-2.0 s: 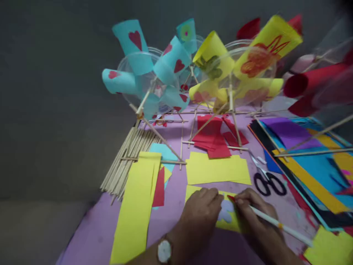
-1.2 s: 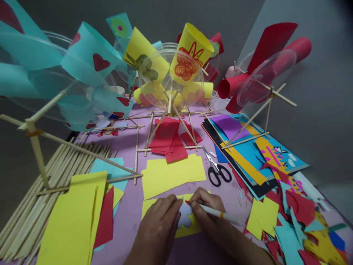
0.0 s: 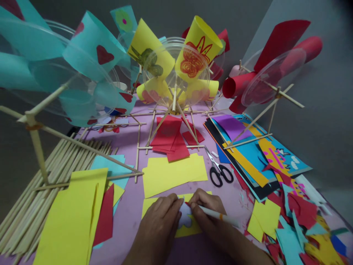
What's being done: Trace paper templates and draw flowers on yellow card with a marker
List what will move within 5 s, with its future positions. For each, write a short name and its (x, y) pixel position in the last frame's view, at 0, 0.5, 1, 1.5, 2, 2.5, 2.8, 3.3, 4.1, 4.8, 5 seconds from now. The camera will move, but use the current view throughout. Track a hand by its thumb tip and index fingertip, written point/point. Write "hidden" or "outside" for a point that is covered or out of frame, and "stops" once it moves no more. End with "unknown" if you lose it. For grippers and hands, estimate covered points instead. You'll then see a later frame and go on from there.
right hand: (193, 203)/(194, 214) (192, 202)/(193, 212) (193, 200)/(192, 209) (193, 199)/(191, 208) (192, 199)/(190, 206) (192, 199)/(191, 206) (191, 198)/(190, 206) (193, 202)/(194, 210) stops

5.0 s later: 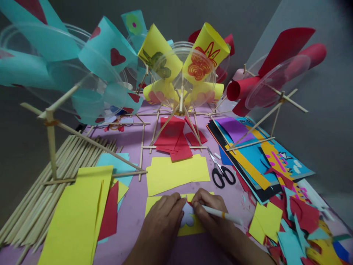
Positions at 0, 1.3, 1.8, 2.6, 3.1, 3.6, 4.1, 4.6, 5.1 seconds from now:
white marker with red tip and orange band: (216, 213) (217, 211) (218, 210) (220, 210) (220, 210) (221, 210) stops
left hand: (179, 211)/(187, 201) (181, 215)/(188, 208) (181, 215)/(189, 209) (181, 214)/(188, 206) (181, 217)/(190, 208) stops
right hand: (195, 202)/(196, 211) (195, 202)/(196, 211) (198, 203)/(198, 212) (200, 203)/(200, 211) (199, 202)/(200, 210) (201, 203)/(199, 212) (204, 203)/(202, 213) (204, 204)/(202, 214) (204, 206)/(204, 218)

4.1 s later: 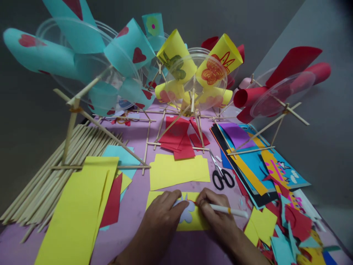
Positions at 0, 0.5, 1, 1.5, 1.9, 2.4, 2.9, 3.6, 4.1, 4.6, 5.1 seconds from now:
white marker with red tip and orange band: (222, 209) (222, 209) (222, 210) (222, 211) (222, 212) (228, 209) (221, 220) (219, 218) (219, 217) (219, 216) (221, 214)
right hand: (203, 202)/(200, 210) (204, 203)/(201, 211) (203, 204)/(203, 215) (203, 207)/(203, 217) (202, 208)/(201, 218) (207, 204)/(205, 214) (199, 211)/(198, 223) (197, 209)/(196, 221) (196, 209)/(195, 222) (198, 209)/(198, 222) (201, 210)/(202, 220)

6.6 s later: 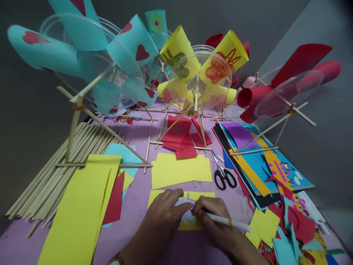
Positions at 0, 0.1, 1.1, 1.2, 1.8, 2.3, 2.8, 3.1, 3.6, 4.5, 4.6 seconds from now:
white marker with red tip and orange band: (221, 219) (221, 219) (221, 219) (221, 218) (221, 219) (219, 222) (220, 227) stops
right hand: (197, 209)/(197, 223) (198, 209)/(197, 223) (199, 209)/(199, 224) (199, 210)/(200, 224) (199, 210)/(199, 224) (198, 210)/(197, 224) (200, 213)/(197, 225) (200, 216)/(198, 228) (200, 218)/(199, 231) (201, 215)/(197, 224) (201, 215)/(198, 224)

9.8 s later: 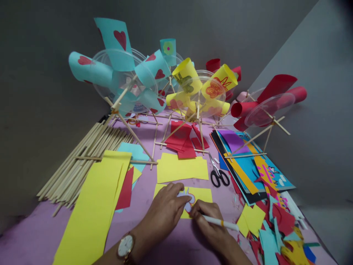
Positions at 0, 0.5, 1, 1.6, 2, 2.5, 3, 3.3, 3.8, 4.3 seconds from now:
white marker with red tip and orange band: (215, 221) (216, 219) (223, 212) (217, 219) (218, 217) (224, 215) (222, 215) (221, 219) (220, 211) (213, 218)
left hand: (185, 203)/(194, 201) (185, 204)/(194, 201) (184, 204)/(194, 201) (185, 204)/(194, 201) (185, 203)/(194, 201) (184, 204)/(194, 202) (186, 205)/(194, 200) (186, 205)/(193, 201) (185, 203)/(193, 197) (185, 204)/(190, 193)
right hand: (196, 212)/(194, 223) (197, 212)/(195, 222) (204, 206)/(202, 217) (197, 211)/(195, 222) (199, 210)/(195, 219) (203, 204)/(201, 216) (203, 202)/(200, 208) (201, 206)/(200, 214) (206, 193)/(201, 194) (199, 199)/(192, 203)

